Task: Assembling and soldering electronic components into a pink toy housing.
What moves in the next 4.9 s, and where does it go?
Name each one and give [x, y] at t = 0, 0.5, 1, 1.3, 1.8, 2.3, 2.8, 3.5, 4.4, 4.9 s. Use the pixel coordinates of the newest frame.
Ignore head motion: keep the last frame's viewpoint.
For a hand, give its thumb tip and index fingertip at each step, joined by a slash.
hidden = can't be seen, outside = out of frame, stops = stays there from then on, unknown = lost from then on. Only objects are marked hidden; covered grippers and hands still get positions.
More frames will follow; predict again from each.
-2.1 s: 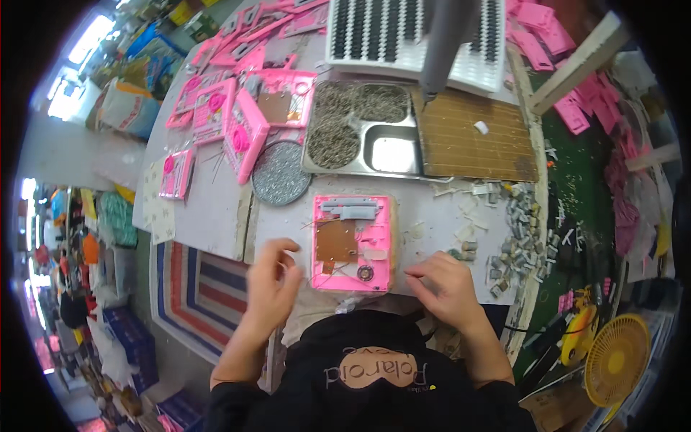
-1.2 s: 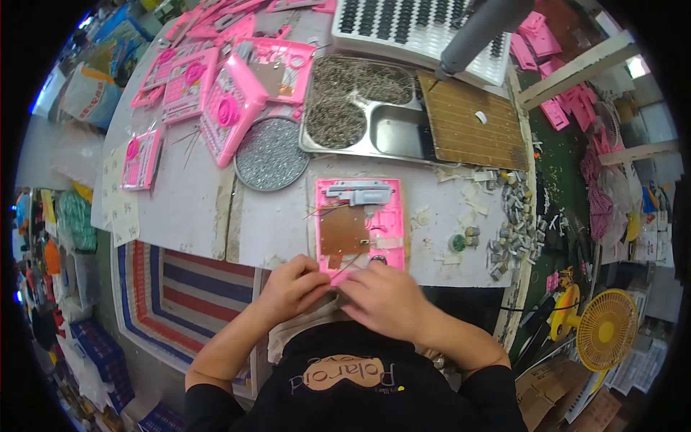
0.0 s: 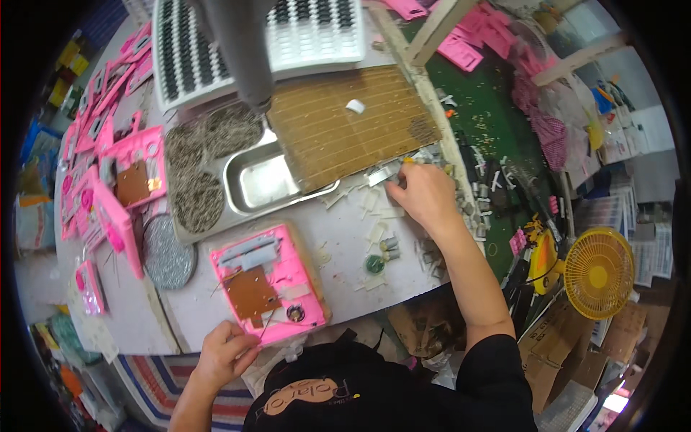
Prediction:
small silver motor: hidden [330, 330] [408, 309] [419, 303] [422, 313] [410, 271] [379, 261] [364, 290] [315, 330] [305, 330]
left hand: [258, 350]/[254, 341] [336, 341]/[323, 319] [398, 146]/[392, 141] [395, 132]/[392, 126] [399, 122]/[393, 117] [406, 119]/[407, 112] [313, 269]/[313, 259] [315, 336]/[312, 325] [303, 337]/[294, 333] [303, 340]/[292, 331]
right hand: [396, 188]/[406, 181] [344, 336]/[338, 322] [420, 328]/[420, 305] [427, 324]/[430, 294] [430, 334]/[436, 298] [410, 288]/[411, 258] [389, 264]/[370, 248] [367, 307]/[357, 277] [321, 341]/[309, 306] [326, 337]/[308, 332]

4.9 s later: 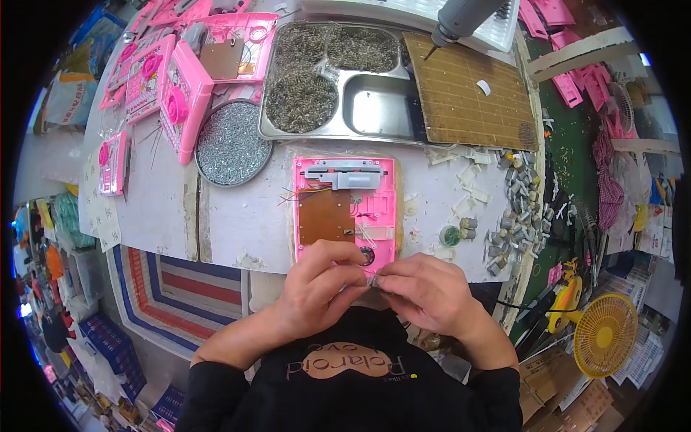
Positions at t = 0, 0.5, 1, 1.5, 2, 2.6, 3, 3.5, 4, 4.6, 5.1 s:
small silver motor: [373, 279] [391, 218] [380, 206] [380, 218] [400, 227] [457, 245] [477, 262] [461, 238] [457, 238] [407, 266] [400, 262]
left hand: [361, 288]/[361, 275] [351, 267]/[358, 255] [319, 229]/[319, 222] [364, 230]/[356, 217] [339, 215]/[337, 210] [362, 217]/[374, 207] [350, 216]/[362, 205] [365, 220]/[382, 212] [357, 276]/[371, 270] [380, 282]/[385, 268] [383, 278]/[383, 251]
right hand: [388, 293]/[383, 281] [399, 229]/[396, 206] [384, 218]/[383, 196] [384, 231]/[382, 205] [404, 236]/[404, 214] [458, 255]/[456, 228] [473, 269]/[478, 245] [462, 255]/[462, 227] [461, 249]/[453, 225] [420, 279]/[400, 244] [414, 272]/[390, 241]

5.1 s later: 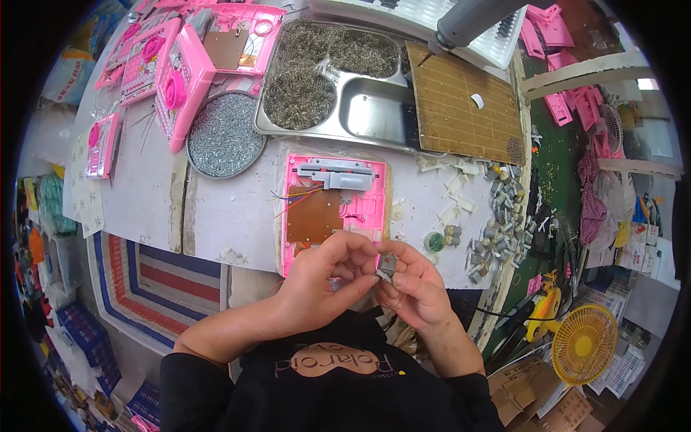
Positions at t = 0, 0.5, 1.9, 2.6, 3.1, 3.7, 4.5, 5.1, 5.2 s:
small silver motor: [387, 265] [389, 266] [369, 279] [378, 210] [368, 207] stops
black-handled soldering iron: [571, 260] [571, 260] [571, 260] [571, 260] [571, 260] [571, 260] [571, 260] [509, 258] [449, 230]
left hand: [369, 280]/[371, 252] [373, 273]/[371, 247] [356, 280]/[357, 270] [305, 214]/[304, 202] [313, 235]/[314, 226] [339, 217]/[339, 211] [333, 207]/[339, 201] [349, 206]/[350, 200] [350, 208]/[350, 201]
right hand: [400, 275]/[376, 243] [405, 269]/[378, 243] [382, 290]/[378, 276] [385, 223]/[386, 198] [377, 217]/[376, 200] [378, 220]/[375, 201] [552, 273]/[553, 270] [503, 273]/[515, 251] [422, 242]/[446, 211]

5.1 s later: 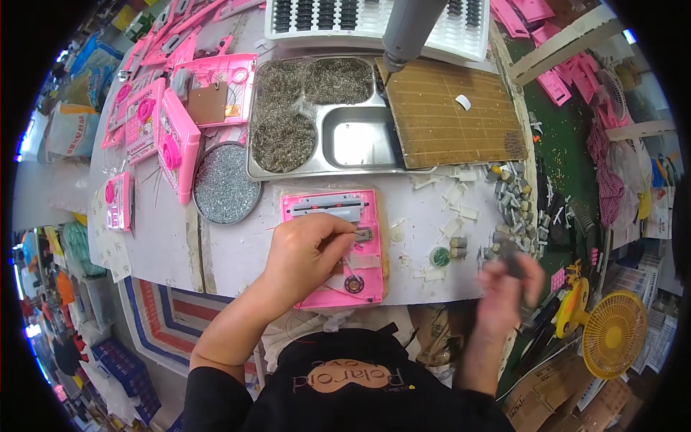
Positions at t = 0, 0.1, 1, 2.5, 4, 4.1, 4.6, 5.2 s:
black-handled soldering iron: [512, 266] [440, 250] [386, 223] [435, 295] [432, 290] [432, 290] [438, 289] [435, 281]
left hand: [347, 236]/[347, 230] [348, 237]/[348, 231] [348, 243]/[347, 238] [356, 248]/[356, 242] [353, 248]/[355, 242] unknown
right hand: [511, 280]/[523, 255] [422, 261]/[442, 227] [358, 243]/[379, 200] [418, 298]/[434, 280] [412, 290]/[426, 274] [412, 290]/[425, 275] [419, 289]/[435, 272] [413, 283]/[428, 265]

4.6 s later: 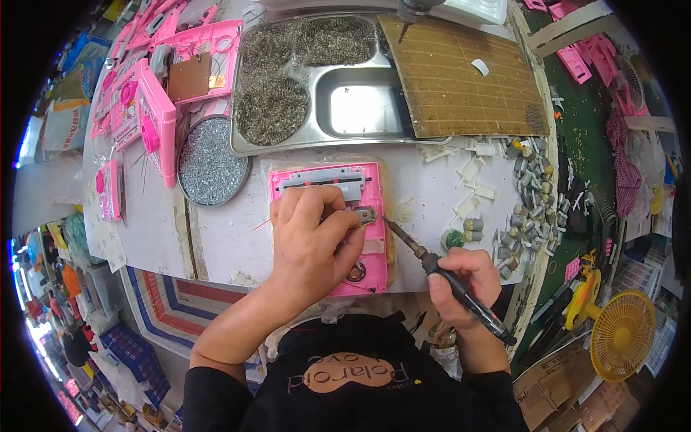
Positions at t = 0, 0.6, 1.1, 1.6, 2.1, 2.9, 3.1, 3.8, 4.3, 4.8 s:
right hand: [428, 280]/[447, 261] [421, 272]/[440, 252] [424, 281]/[443, 263] [418, 281]/[437, 263] [428, 269]/[443, 254] [443, 277]/[462, 255] [439, 276]/[459, 256] [419, 271]/[440, 252] [426, 280]/[446, 261] [421, 279]/[442, 261]

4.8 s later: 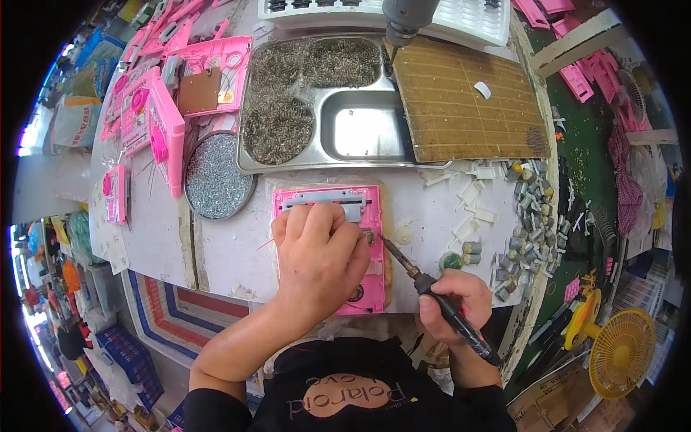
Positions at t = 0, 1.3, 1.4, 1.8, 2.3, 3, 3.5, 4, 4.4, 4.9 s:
black-handled soldering iron: [443, 303] [452, 304] [453, 304] [453, 303] [450, 298] [434, 258] [372, 222] [362, 206] [363, 249] [410, 288]
left hand: [357, 241]/[353, 241] [359, 241]/[353, 241] [360, 241]/[353, 242] [358, 241]/[353, 244] [299, 258]/[286, 226] [316, 235]/[312, 230] [314, 228]/[315, 215] [318, 231]/[318, 224] [323, 239]/[318, 232] [326, 239]/[318, 234]
right hand: [417, 301]/[439, 283] [430, 302]/[453, 286] [429, 302]/[452, 285] [429, 302]/[452, 285] [430, 299]/[452, 282] [406, 272]/[439, 240] [348, 246]/[364, 204] [336, 226]/[350, 180] [351, 260]/[351, 241] [395, 293]/[414, 275]

